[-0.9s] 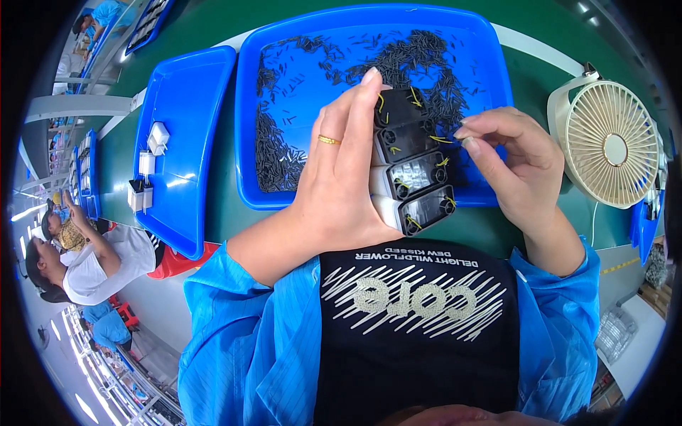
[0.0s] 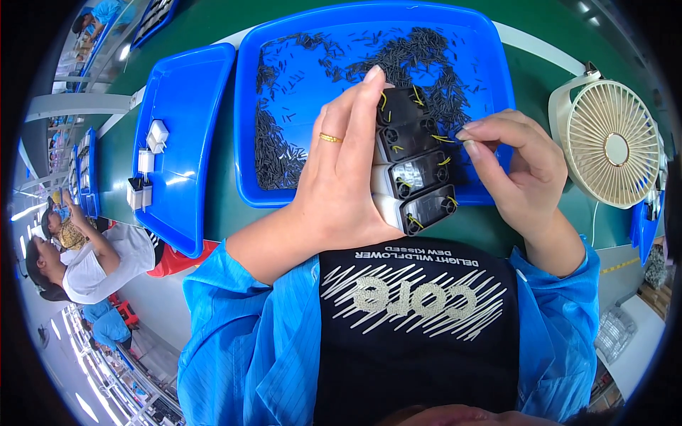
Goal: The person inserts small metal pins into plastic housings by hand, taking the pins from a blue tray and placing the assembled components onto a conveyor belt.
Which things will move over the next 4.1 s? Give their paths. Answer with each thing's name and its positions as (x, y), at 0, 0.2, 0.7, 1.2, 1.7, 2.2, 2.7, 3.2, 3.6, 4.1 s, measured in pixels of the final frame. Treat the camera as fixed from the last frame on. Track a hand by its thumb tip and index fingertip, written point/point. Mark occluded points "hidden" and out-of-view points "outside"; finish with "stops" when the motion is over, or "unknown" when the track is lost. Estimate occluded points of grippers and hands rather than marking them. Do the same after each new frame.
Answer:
stack of black and white plastic housings with yellow wires: hidden hidden (414, 160) (419, 164) (423, 169) (419, 165) (419, 166) (421, 169) (424, 171) (427, 181)
small black sleeve pin: (458, 141) (456, 141) (457, 142) (454, 148) (455, 151) (458, 148) (457, 150) (451, 153) (442, 153) (445, 159)
right hand: (467, 141)/(467, 127) (467, 142)/(465, 130) (466, 146)/(466, 132) (465, 158)/(462, 145) (465, 160)/(460, 141) (468, 151)/(474, 139) (465, 151)/(473, 140) (463, 172)/(463, 152) (464, 176)/(452, 150) (453, 161)/(439, 139)

